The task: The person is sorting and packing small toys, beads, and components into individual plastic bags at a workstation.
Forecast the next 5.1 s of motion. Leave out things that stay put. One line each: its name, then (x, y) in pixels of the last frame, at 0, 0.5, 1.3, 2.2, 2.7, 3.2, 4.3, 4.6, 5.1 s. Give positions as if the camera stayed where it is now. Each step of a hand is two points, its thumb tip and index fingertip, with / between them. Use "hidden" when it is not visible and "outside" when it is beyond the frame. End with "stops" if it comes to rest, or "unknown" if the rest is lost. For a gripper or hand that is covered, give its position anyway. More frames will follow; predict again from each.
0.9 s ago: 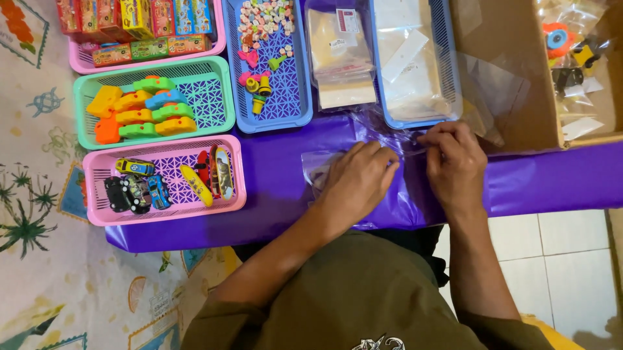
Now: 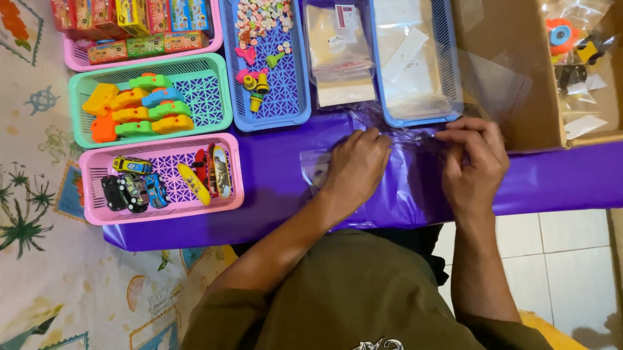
clear plastic bag with blue and yellow toy: (329, 180) (331, 184) (320, 189) (321, 190) (324, 192) stops
left hand: (388, 154)/(384, 152) (326, 152)/(326, 142) (307, 174)/(292, 149) (308, 178)/(304, 152) (310, 174)/(306, 160) (297, 169)/(304, 171) (301, 173)/(301, 176) (301, 174)/(300, 176) (301, 178)/(299, 180)
right hand: (460, 135)/(438, 138) (445, 148)/(428, 144) (328, 169)/(330, 151) (333, 173)/(329, 135) (333, 167)/(328, 157) (338, 165)/(332, 164) (340, 174)/(336, 172) stops

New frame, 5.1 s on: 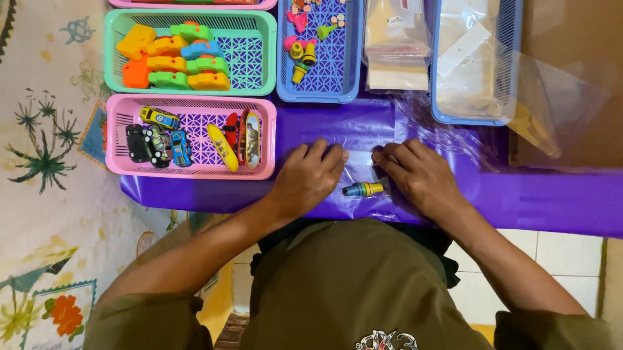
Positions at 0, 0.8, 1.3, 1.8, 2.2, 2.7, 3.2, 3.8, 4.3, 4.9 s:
clear plastic bag with blue and yellow toy: (362, 180) (362, 180) (364, 183) (365, 179) (365, 179) (363, 183) (368, 173) (366, 177) (366, 175) (374, 174)
left hand: (342, 159)/(338, 161) (329, 170)/(341, 157) (339, 178)/(357, 162) (341, 181)/(353, 163) (365, 165)/(362, 138) (366, 173)/(368, 147) (369, 164)/(368, 137) (372, 161)/(367, 130) (368, 160)/(362, 130) (369, 155)/(362, 133)
right hand: (384, 163)/(378, 160) (407, 167)/(387, 156) (385, 166)/(360, 159) (412, 164)/(388, 161) (373, 158)/(373, 142) (371, 167)/(374, 157) (378, 166)/(382, 147) (375, 163)/(382, 144) (376, 161)/(381, 141) (389, 157)/(394, 143)

